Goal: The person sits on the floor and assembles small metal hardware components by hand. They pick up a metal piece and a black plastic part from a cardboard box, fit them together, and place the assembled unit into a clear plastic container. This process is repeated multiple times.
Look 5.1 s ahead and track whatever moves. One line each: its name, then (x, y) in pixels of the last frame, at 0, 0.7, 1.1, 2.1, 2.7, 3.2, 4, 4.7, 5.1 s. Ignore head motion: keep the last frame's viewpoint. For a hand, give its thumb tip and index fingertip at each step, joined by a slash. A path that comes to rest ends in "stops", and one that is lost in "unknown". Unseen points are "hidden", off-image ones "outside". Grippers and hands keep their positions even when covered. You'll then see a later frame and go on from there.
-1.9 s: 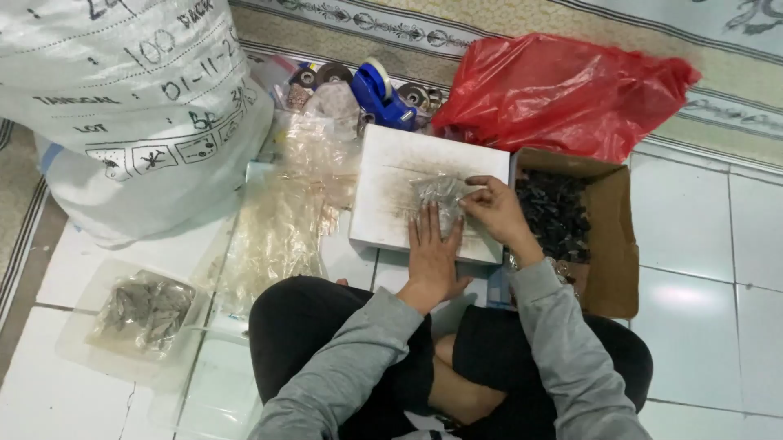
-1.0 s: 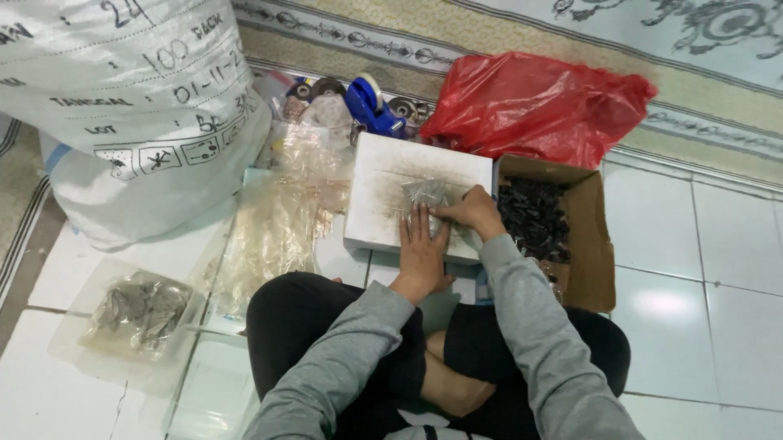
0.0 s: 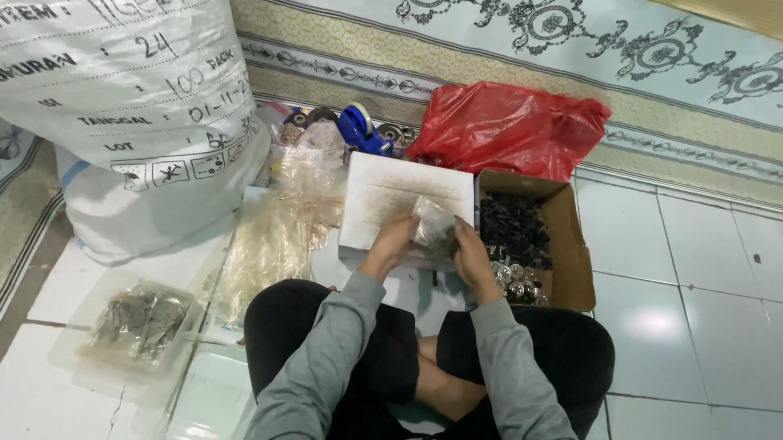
clear bag filled with metal parts: (432, 230) (430, 227) (426, 222) (418, 226) (419, 227) (349, 212) (127, 323) (144, 324) (144, 324)
left hand: (424, 215)/(427, 215) (433, 220)/(428, 211) (422, 215)/(403, 204) (424, 239)/(419, 210) (401, 222)/(397, 218) (318, 234)/(295, 216) (162, 316)/(132, 308) (292, 281)/(282, 267) (403, 326)/(379, 323)
right hand: (459, 223)/(456, 215) (437, 210)/(444, 211) (450, 209)/(452, 205) (426, 255)/(424, 218) (431, 227)/(439, 222) (356, 212)/(370, 195) (213, 296)/(214, 268) (371, 366)/(373, 328) (413, 383)/(414, 347)

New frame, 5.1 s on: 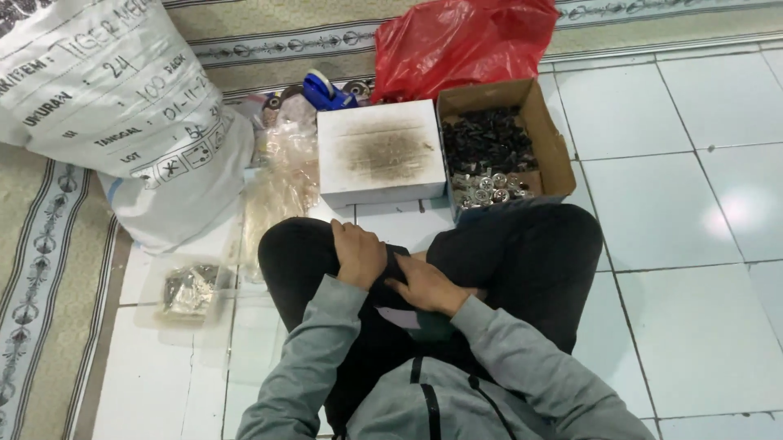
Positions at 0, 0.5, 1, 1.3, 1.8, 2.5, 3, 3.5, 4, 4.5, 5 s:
left hand: (381, 244)/(363, 247) (424, 232)/(416, 237) (422, 232)/(419, 231) (430, 229)/(424, 225) (431, 227)/(424, 222) (430, 226)/(426, 221) (434, 227)/(428, 221) (434, 227)/(429, 221) (439, 176)/(439, 173) stops
right hand: (383, 279)/(386, 254) (512, 170)/(518, 160) (505, 191)/(515, 184) (479, 201)/(483, 181) (515, 188)/(522, 187) (516, 193)/(525, 196) (514, 203)/(524, 201) (502, 199)/(508, 202) (520, 173)/(520, 173) (487, 187)/(491, 176) (475, 201)/(470, 195)

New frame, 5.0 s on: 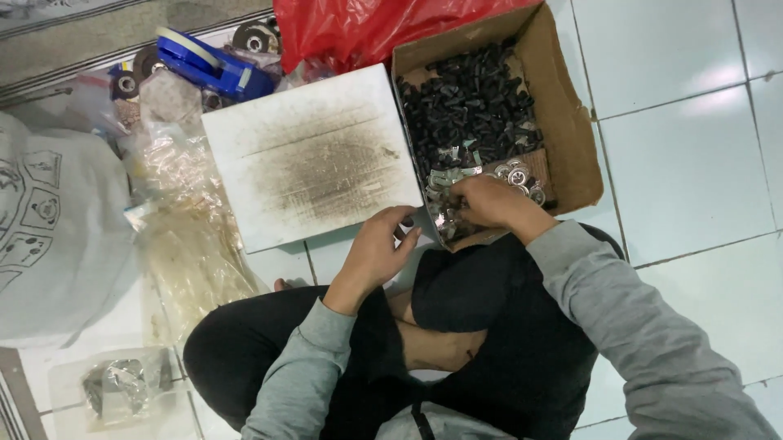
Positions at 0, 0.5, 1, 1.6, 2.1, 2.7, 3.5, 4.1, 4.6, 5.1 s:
bunch of small silver metal clips: hidden (462, 186) (329, 179) (323, 171) (330, 182) stops
bunch of small silver metal clips: hidden hidden hidden hidden hidden hidden (474, 180) (479, 179) (338, 163) (323, 159)
left hand: (417, 229)/(415, 210) (410, 220)/(408, 201) (329, 178)/(332, 175) (316, 185)/(311, 165) (387, 207)/(392, 194) (441, 212)/(445, 205) (457, 198)/(458, 208) (484, 199)/(479, 185) (330, 174)/(326, 158) (317, 177)/(313, 152)
right hand: (463, 213)/(455, 200) (464, 194)/(463, 187) (345, 181)/(348, 175) (337, 167)/(331, 148) (475, 193)/(479, 172) (463, 206)/(453, 191) (491, 200)/(486, 192) (482, 196)/(476, 185) (346, 166)/(345, 154) (343, 160)/(326, 144)

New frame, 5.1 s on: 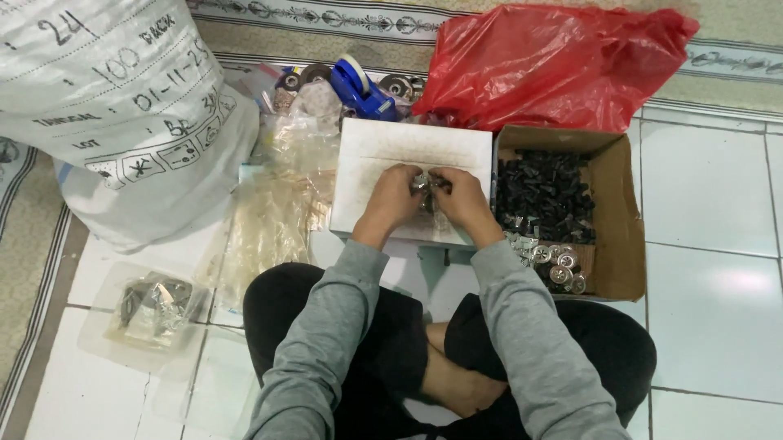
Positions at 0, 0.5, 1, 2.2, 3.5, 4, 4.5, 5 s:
left hand: (416, 192)/(420, 172) (403, 199)/(417, 175) (421, 192)/(428, 172) (489, 226)/(497, 222) (406, 200)/(409, 183) (408, 195)/(411, 183) (303, 153)/(305, 148) (323, 167)/(321, 169)
right hand: (438, 189)/(430, 172) (434, 202)/(430, 179) (516, 204)/(514, 185) (513, 258)/(514, 251) (423, 193)/(429, 190) (418, 208)/(425, 180) (426, 207)/(444, 185) (424, 207)/(441, 186)

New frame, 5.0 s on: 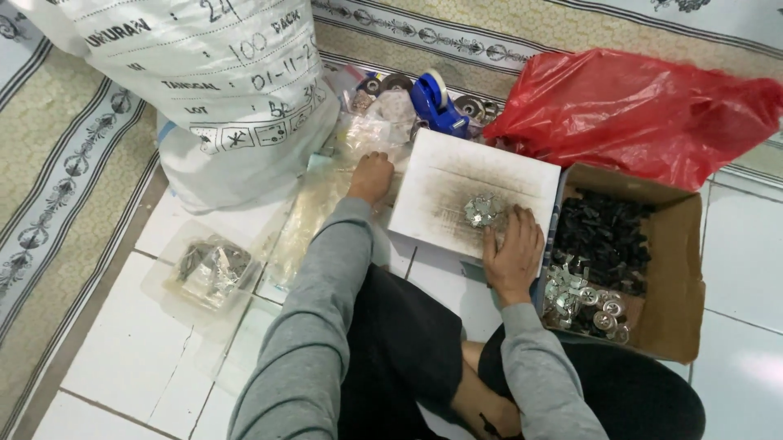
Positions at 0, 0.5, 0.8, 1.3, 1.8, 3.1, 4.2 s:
small clear plastic bag: hidden (401, 172) (450, 241) (427, 241) (371, 196) (446, 323) (494, 258)
left hand: (387, 171)/(384, 173) (407, 172)/(405, 167) (437, 242)/(435, 237) (411, 237)/(411, 234) (339, 186)/(335, 176) (436, 319)/(440, 314) (501, 276)/(511, 240)
right hand: (487, 227)/(506, 211) (493, 233)/(514, 213) (463, 263)/(469, 247) (461, 230)/(450, 233) (399, 185)/(399, 188) (457, 327)/(459, 316) (508, 264)/(510, 262)

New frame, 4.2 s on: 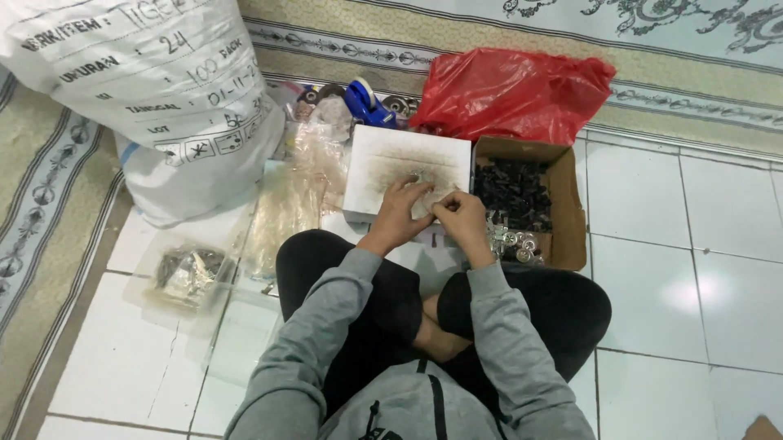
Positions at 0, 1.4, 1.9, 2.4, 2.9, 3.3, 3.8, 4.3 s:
small clear plastic bag: (426, 203) (391, 169) (404, 167) (397, 167) (392, 168) (396, 165) (389, 168) (391, 170)
left hand: (433, 214)/(434, 185) (399, 170)/(391, 152) (404, 174)/(397, 153) (409, 176)/(402, 156) (406, 173)/(397, 152) (404, 171)/(395, 151) (397, 170)/(384, 153) (400, 171)/(389, 154)
right hand: (437, 206)/(439, 206) (417, 185)/(412, 180) (426, 152)/(428, 141) (403, 145)/(404, 137) (399, 157)/(402, 149) (414, 148)/(412, 141) (408, 190)/(407, 172) (416, 179)/(415, 167)

